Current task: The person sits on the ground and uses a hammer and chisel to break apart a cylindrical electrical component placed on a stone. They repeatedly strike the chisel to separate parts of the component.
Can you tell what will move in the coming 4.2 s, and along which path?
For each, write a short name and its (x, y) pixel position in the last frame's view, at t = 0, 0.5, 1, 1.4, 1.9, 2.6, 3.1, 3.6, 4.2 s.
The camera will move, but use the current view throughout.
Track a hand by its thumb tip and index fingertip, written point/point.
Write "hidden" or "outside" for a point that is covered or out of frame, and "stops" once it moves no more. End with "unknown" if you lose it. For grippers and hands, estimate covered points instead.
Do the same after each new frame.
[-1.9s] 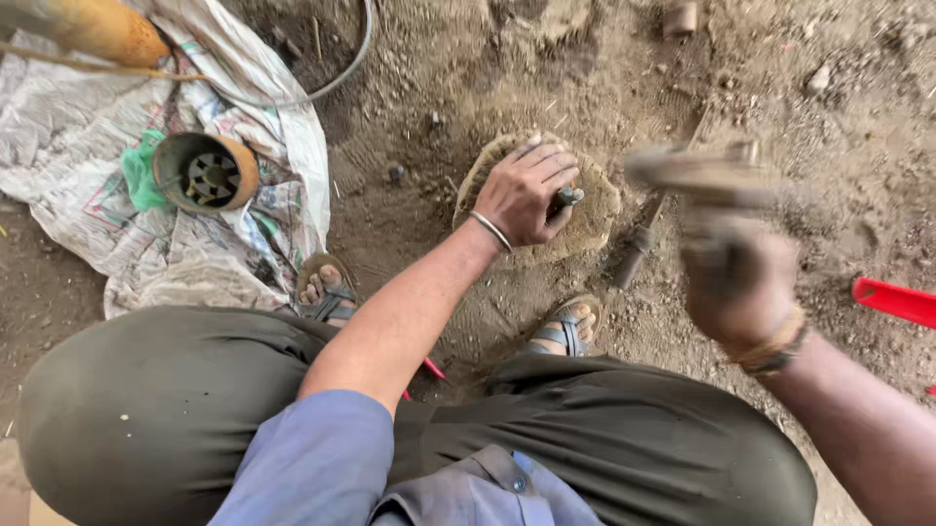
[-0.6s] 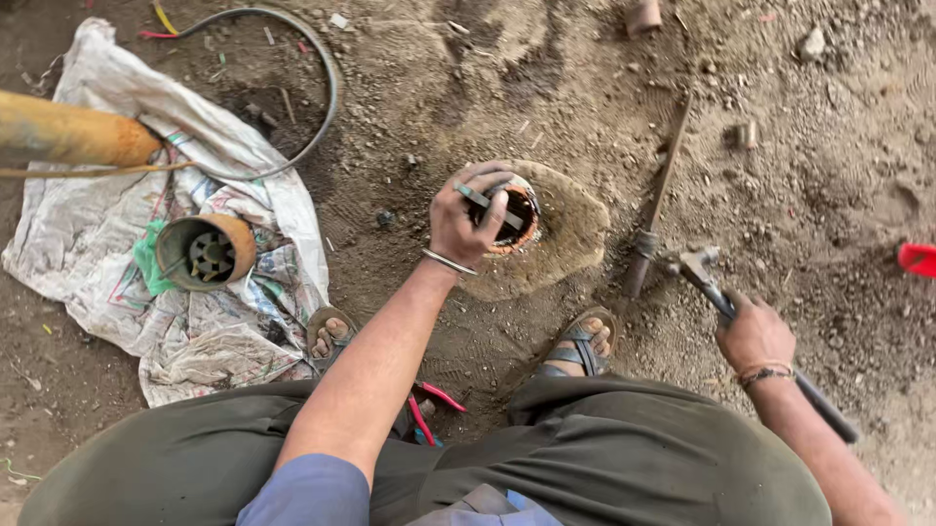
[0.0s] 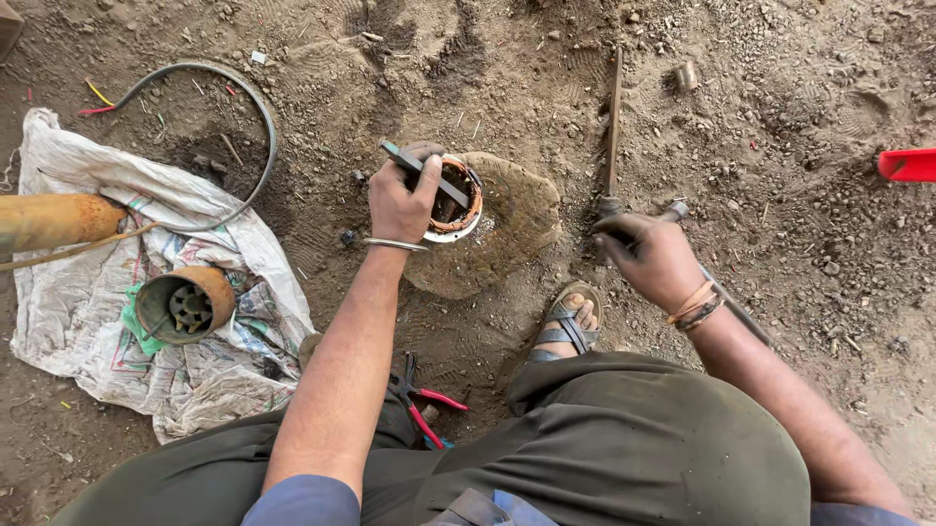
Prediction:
flat steel chisel: (426, 174) (490, 197) (514, 213) (534, 215) (524, 230) (498, 225) (492, 216) (486, 213) (474, 201)
cylindrical motor stator with copper windings: (448, 200) (470, 215) (493, 231) (484, 222) (475, 228) (460, 219) (458, 218) (459, 222) (459, 227)
left hand: (435, 160)/(439, 154) (502, 186)/(487, 169) (510, 210)/(493, 183) (547, 244)/(507, 187) (506, 249)/(471, 187) (459, 235)/(466, 182) (462, 234)/(465, 183) (464, 229)/(466, 182) (472, 212)/(472, 177)
right hand: (601, 242)/(598, 227) (534, 244)/(540, 184) (515, 204)/(512, 182) (526, 224)/(526, 203) (531, 239)/(531, 215) (494, 234)/(493, 213) (486, 229)/(484, 208) (481, 229)/(475, 205) (465, 218)/(466, 191)

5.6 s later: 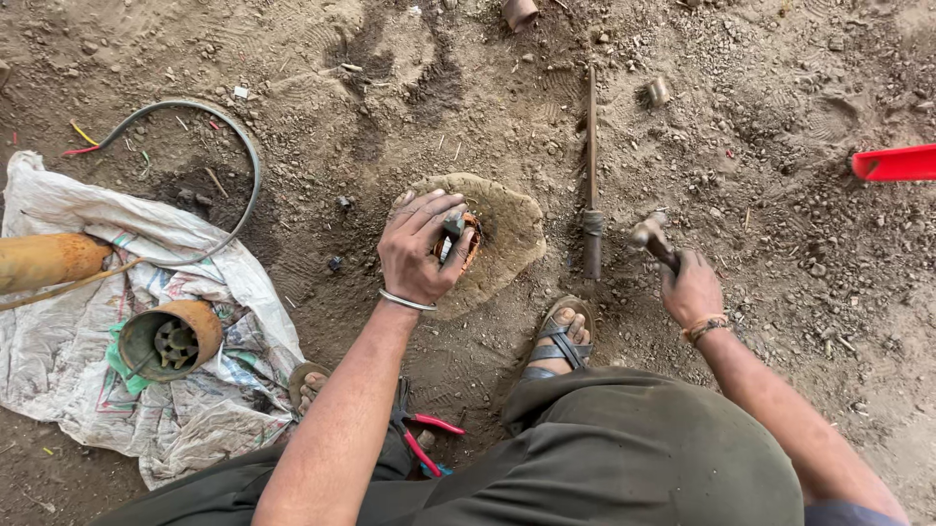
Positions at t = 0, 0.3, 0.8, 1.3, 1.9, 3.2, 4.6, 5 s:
ball-peen hammer: (676, 266) (641, 258) (511, 188) (481, 230) (541, 139) (490, 219) (493, 204) (483, 211)
right hand: (656, 256)/(672, 259) (627, 263)/(633, 262) (533, 197)/(547, 199) (519, 218)/(538, 209) (557, 166)/(566, 169) (531, 212)/(561, 216) (536, 197)/(561, 204) (519, 205)/(547, 217)

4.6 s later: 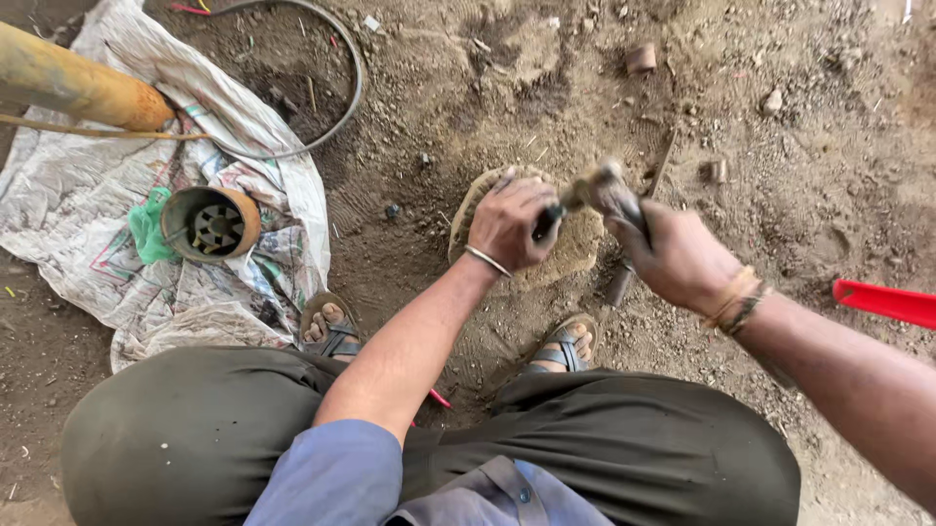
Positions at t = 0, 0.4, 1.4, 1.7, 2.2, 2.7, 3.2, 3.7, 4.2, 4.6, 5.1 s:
ball-peen hammer: (626, 212) (624, 214) (687, 323) (684, 328) (678, 338) (673, 337) (669, 340) (671, 330) (694, 328) stops
flat steel chisel: (546, 222) (545, 227) (510, 201) (509, 193) (503, 174) (503, 164) (506, 158) (522, 180) (592, 233) (605, 270) (677, 230)
cylindrical motor stator with copper windings: hidden hidden (514, 219) (518, 216) (513, 209) (511, 203) (513, 200) (527, 214) (563, 247) (560, 243) (555, 238)
left hand: (554, 218)/(555, 195) (555, 216)/(556, 196) (523, 198)/(525, 188) (521, 186)/(523, 177) (515, 168)/(514, 164) (514, 153)/(513, 158) (516, 148)/(510, 156) (533, 172)/(523, 173) (582, 234)/(579, 207) (600, 264)/(584, 225) (588, 257)/(560, 206)
right hand: (639, 221)/(650, 234) (627, 222)/(641, 240) (683, 324)/(681, 303) (678, 331)/(678, 307) (671, 337)/(672, 313) (669, 337)/(670, 315) (663, 341)/(668, 320) (655, 318)/(663, 307) (593, 232)/(604, 208) (591, 260)/(603, 251) (710, 233)/(704, 235)

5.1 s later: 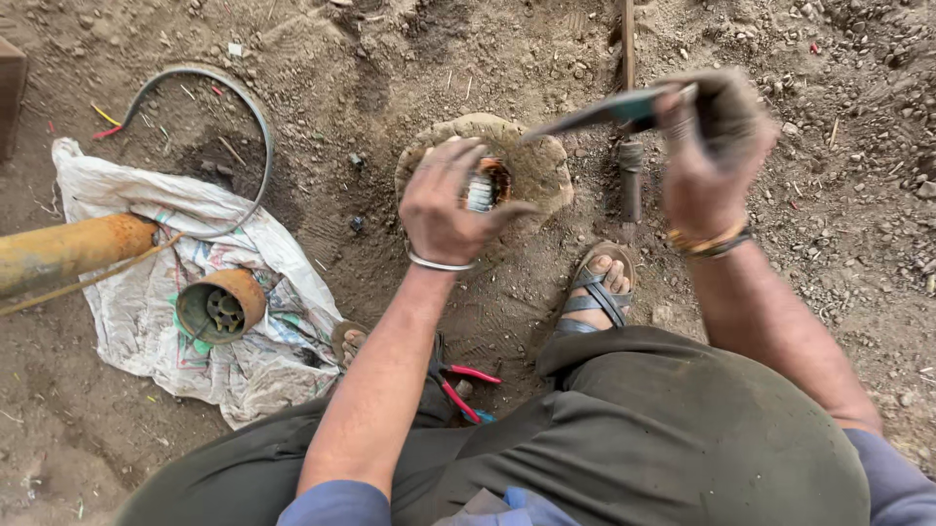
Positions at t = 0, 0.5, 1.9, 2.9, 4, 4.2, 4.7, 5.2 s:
flat steel chisel: (614, 111) (582, 190) (570, 161) (559, 156) (571, 160) (600, 146) (575, 197) (533, 205)
cylindrical motor stator with copper windings: (481, 188) (453, 185) (441, 165) (437, 166) (442, 165) (450, 167) (486, 193) (484, 192)
left hand: (524, 195)/(477, 144) (424, 147)/(419, 133) (415, 121)/(413, 116) (410, 120)/(407, 117) (415, 119)/(409, 115) (423, 123)/(418, 116) (481, 206)/(489, 170) (471, 212)/(492, 169)
right hand: (660, 93)/(658, 98) (612, 183)/(615, 178) (589, 162)/(582, 149) (573, 156)/(563, 147) (597, 161)/(587, 148) (618, 143)/(610, 139) (582, 191)/(579, 178) (529, 207)/(527, 187)

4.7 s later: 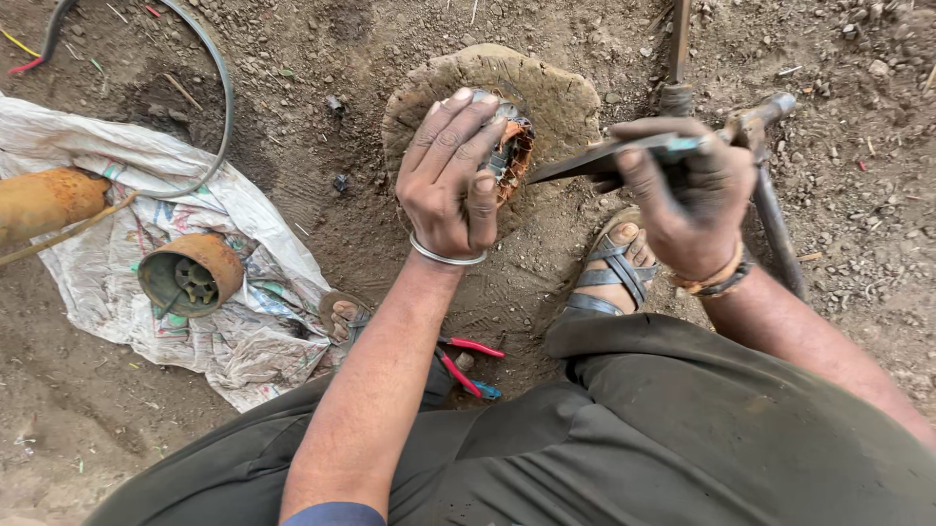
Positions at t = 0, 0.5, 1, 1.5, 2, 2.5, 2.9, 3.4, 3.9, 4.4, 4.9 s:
ball-peen hammer: (766, 202) (766, 202) (766, 202) (766, 202) (766, 202) (766, 202) (766, 202) (763, 183) (755, 171) (689, 112) (720, 82)
flat steel chisel: (614, 156) (557, 166) (530, 159) (534, 151) (525, 157) (513, 143) (509, 153) (489, 148) (482, 140) (518, 144) (522, 140)
cylindrical motor stator with copper windings: (497, 150) (496, 149) (491, 152) (498, 160) (497, 159) (493, 173) (495, 162) (497, 157) (491, 154) hidden hidden
left hand: (492, 169)/(502, 117) (479, 180)/(506, 116) (491, 176)/(506, 114) (472, 167)/(506, 114) (489, 164)/(506, 114) (508, 160)/(503, 98) (517, 151)/(510, 105) (515, 139)/(507, 105) (507, 136)/(499, 99) (527, 135)/(515, 102) (529, 134)/(521, 101)
right hand: (625, 148)/(621, 130) (552, 168)/(551, 142) (512, 176)/(507, 138) (521, 172)/(513, 134) (514, 178)/(506, 139) (501, 171)/(491, 116) (540, 183)/(527, 107) (744, 192)/(773, 174) (731, 184)/(735, 185) (689, 164)/(717, 163) (698, 147)/(736, 140)

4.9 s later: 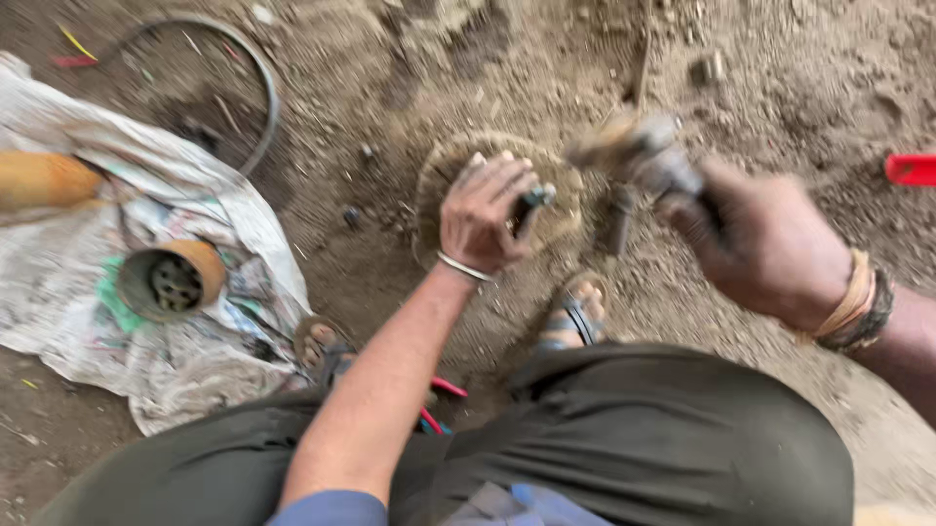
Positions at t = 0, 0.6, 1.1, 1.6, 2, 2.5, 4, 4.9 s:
ball-peen hammer: (676, 178) (633, 209) (678, 157) (628, 202) (633, 190) (738, 126) (668, 140) (733, 264)
flat steel chisel: (529, 206) (529, 211) (526, 199) (523, 199) (526, 204) (527, 196) (526, 190) (492, 177)
left hand: (535, 203)/(534, 179) (529, 201)/(529, 178) (531, 199)/(530, 175) (529, 199)/(531, 174) (528, 198)/(530, 173) (530, 191)/(528, 169) (534, 192)/(530, 165) (509, 185)/(504, 164)
right hand: (666, 209)/(683, 211) (638, 212)/(657, 210) (674, 188)/(681, 206) (655, 205)/(662, 209) (638, 212)/(655, 212) (676, 153)/(677, 192) (648, 165)/(659, 193) (713, 255)/(720, 248)

